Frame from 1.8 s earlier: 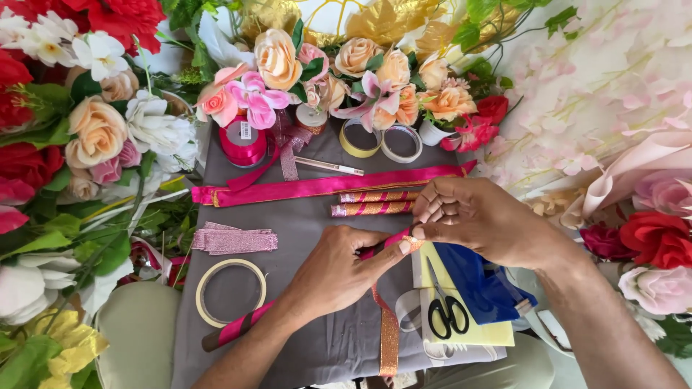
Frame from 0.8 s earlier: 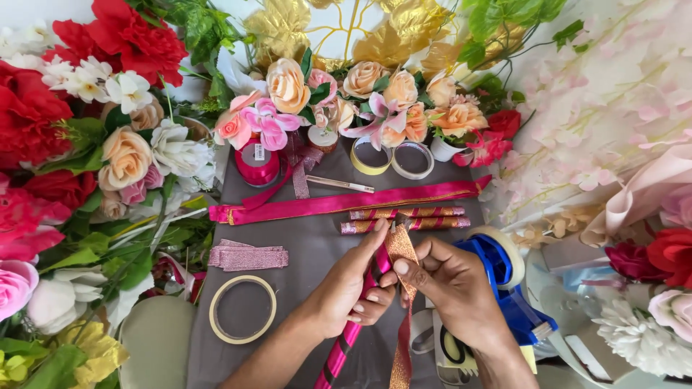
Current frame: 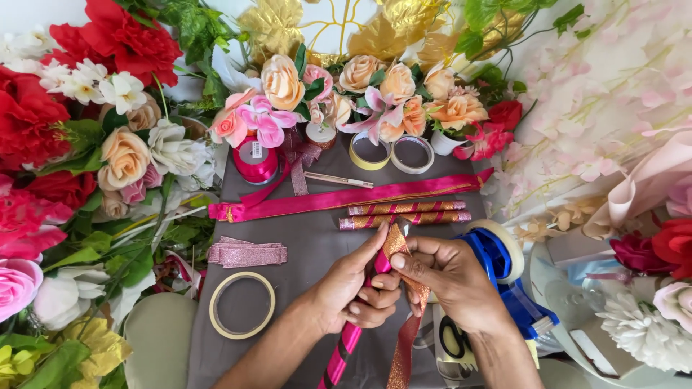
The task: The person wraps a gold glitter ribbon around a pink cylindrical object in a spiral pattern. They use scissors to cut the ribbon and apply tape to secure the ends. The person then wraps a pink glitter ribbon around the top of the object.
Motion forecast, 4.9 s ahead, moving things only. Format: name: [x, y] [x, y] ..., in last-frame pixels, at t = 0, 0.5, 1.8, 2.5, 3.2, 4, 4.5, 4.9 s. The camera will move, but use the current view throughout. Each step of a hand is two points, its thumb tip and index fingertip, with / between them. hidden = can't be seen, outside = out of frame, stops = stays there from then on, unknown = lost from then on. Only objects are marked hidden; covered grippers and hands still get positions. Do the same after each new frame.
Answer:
long dark stick wrapped in pink ribbon: [359, 317] [368, 309] [368, 301] [373, 304] [366, 300] [377, 298] [368, 293] [369, 294]
left hand: [381, 220]/[374, 283] [394, 226]/[385, 284] [384, 226]/[375, 288] [392, 231]/[385, 288] [383, 225]/[379, 282] [395, 234]/[389, 291] [383, 225]/[376, 280] [385, 228]/[374, 285]
right hand: [394, 261]/[384, 262] [404, 246]/[394, 246] [403, 254]/[386, 238] [402, 247]/[392, 250] [400, 251]/[404, 265] [404, 251]/[396, 259] [400, 253]/[411, 270] [400, 254]/[400, 256]

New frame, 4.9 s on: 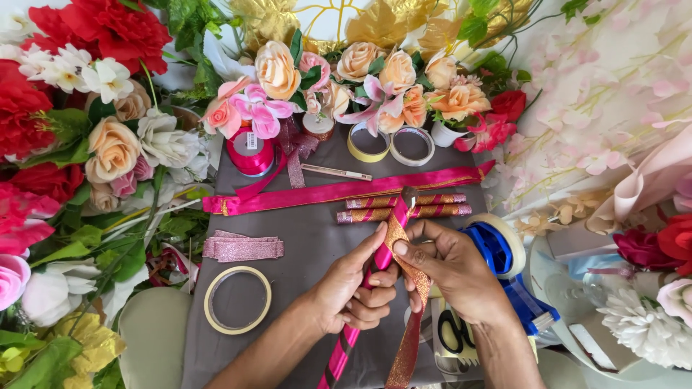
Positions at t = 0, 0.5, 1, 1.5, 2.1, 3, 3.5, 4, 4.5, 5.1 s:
long dark stick wrapped in pink ribbon: [367, 290] [376, 290] [367, 285] [366, 290] [380, 285] [369, 282] [378, 282] [376, 281] [390, 287] [363, 290]
left hand: [383, 223]/[371, 281] [388, 226]/[397, 285] [381, 222]/[372, 276] [379, 223]/[370, 281] [387, 227]/[399, 285] [379, 221]/[374, 278] [382, 225]/[386, 288] [389, 228]/[380, 281] [402, 247]/[400, 294] [371, 218]/[394, 283]
right hand: [398, 249]/[398, 251] [405, 246]/[397, 251] [398, 246]/[397, 254] [397, 250]/[403, 264] [405, 245]/[398, 251] [396, 246]/[403, 260] [400, 250]/[398, 262] [399, 245]/[393, 250] [408, 231]/[404, 245] [406, 254]/[395, 233]

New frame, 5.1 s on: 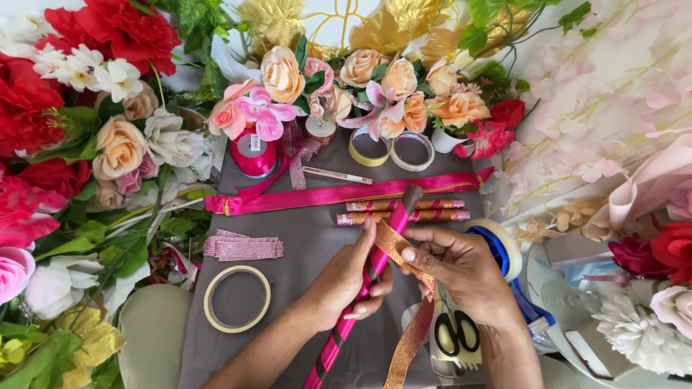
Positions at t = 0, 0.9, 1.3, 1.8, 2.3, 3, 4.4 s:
long dark stick wrapped in pink ribbon: [362, 289] [364, 296] [365, 283] [366, 296] [363, 303] [355, 308] [351, 300]
gold glitter ribbon: [427, 297] [409, 303] [419, 292] [413, 294] [411, 297] stops
left hand: [371, 218]/[392, 283] [413, 270]/[403, 276] [378, 230]/[394, 264] [386, 233]/[392, 270] [406, 259]/[418, 240] [401, 249]/[415, 247] [402, 245]/[391, 285]
right hand: [405, 254]/[395, 234] [395, 251]/[403, 256] [430, 241]/[429, 236] [418, 244]/[422, 237] [418, 241]/[425, 234] [413, 246]/[422, 242] [414, 245]/[425, 246]

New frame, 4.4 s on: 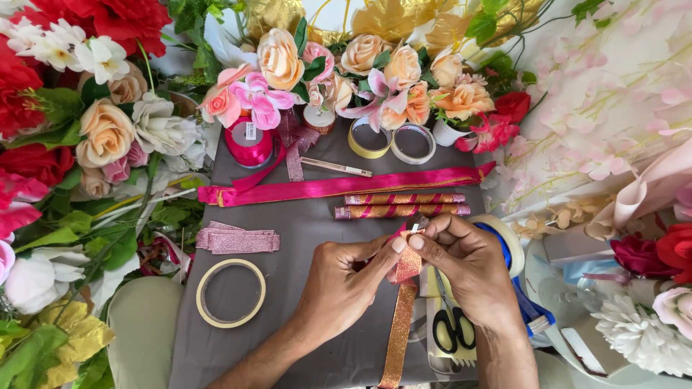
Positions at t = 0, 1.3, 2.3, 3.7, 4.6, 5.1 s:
long dark stick wrapped in pink ribbon: [348, 297] [344, 293] [345, 291] [373, 294] [361, 285] [359, 283]
left hand: [402, 242]/[389, 283] [412, 255]/[380, 293] [414, 256]/[388, 285] [397, 206]/[397, 266] [381, 208]/[382, 266] [381, 209]/[367, 265]
right hand: [413, 242]/[425, 243] [422, 236]/[423, 238] [422, 239]/[422, 236] [415, 229]/[409, 242] [397, 229]/[400, 247] [395, 237]/[389, 225]

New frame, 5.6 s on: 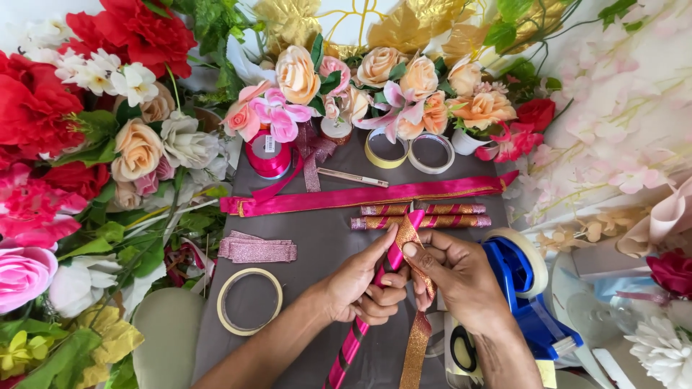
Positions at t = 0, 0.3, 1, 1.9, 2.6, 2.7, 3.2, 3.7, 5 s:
gold glitter ribbon: [422, 306] [422, 305] [428, 298] [415, 310] [421, 312] [423, 314] [416, 317] [425, 321] [425, 311]
left hand: [392, 225]/[382, 280] [394, 223]/[392, 283] [400, 225]/[405, 280] [381, 225]/[379, 286] [394, 240]/[404, 302] [399, 241]/[404, 301] [384, 241]/[375, 297] [386, 243]/[381, 306] [384, 239]/[381, 296]
right hand: [407, 251]/[395, 244] [408, 250]/[398, 245] [417, 237]/[410, 241] [401, 255]/[400, 250] [404, 257]/[395, 250] [409, 258]/[402, 249] [402, 264]/[407, 279] [405, 273]/[393, 273] [403, 264]/[398, 260]

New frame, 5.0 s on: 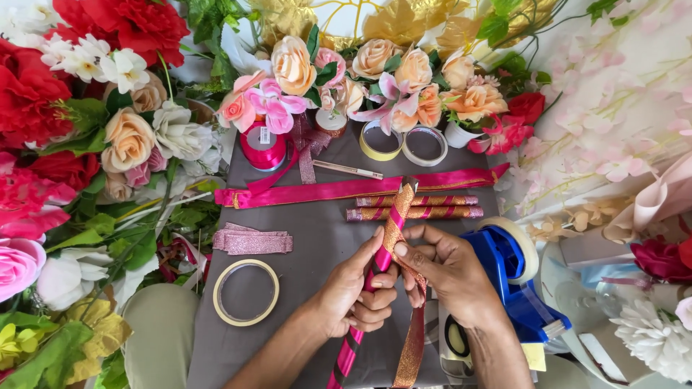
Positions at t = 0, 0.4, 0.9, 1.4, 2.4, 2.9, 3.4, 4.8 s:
long dark stick wrapped in pink ribbon: [372, 285] [376, 284] [379, 284] [372, 281] [382, 278] [380, 275] [386, 275] [386, 273]
left hand: [378, 228]/[375, 283] [381, 229]/[378, 286] [388, 237]/[393, 291] [376, 226]/[377, 280] [391, 234]/[382, 290] [382, 231]/[380, 288] [386, 231]/[392, 291] [387, 235]/[384, 292]
right hand: [397, 251]/[392, 248] [400, 251]/[388, 254] [400, 249]/[389, 249] [396, 252]/[402, 266] [402, 248]/[393, 250] [401, 255]/[407, 267] [402, 253]/[394, 257] [403, 258]/[395, 266]

